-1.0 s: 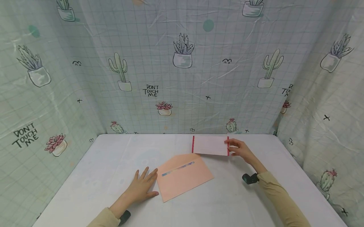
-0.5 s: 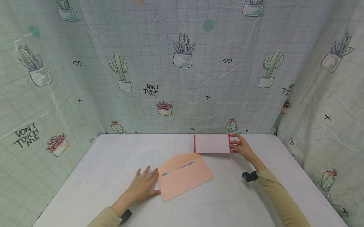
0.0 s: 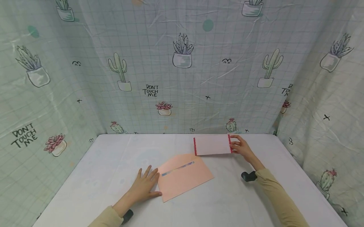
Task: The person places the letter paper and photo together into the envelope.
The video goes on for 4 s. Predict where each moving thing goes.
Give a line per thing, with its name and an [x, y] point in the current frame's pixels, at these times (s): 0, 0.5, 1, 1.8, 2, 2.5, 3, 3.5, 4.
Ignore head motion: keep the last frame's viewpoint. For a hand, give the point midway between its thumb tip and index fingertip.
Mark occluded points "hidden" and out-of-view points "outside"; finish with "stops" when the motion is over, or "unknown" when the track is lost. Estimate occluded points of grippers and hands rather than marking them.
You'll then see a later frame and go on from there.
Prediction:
folded pale pink letter paper with red edges: [212, 145] [210, 148] [206, 148] [201, 149] [199, 149] [194, 151] [189, 155] [184, 160] [182, 162]
right hand: [229, 141] [225, 141] [221, 138] [214, 138] [211, 138] [205, 140] [199, 143] [194, 147] [191, 149]

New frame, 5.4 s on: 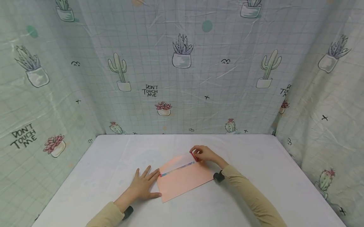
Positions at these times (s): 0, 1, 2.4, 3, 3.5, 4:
right hand: [191, 155] [195, 158] [194, 162] [184, 167] [175, 173] [175, 176]

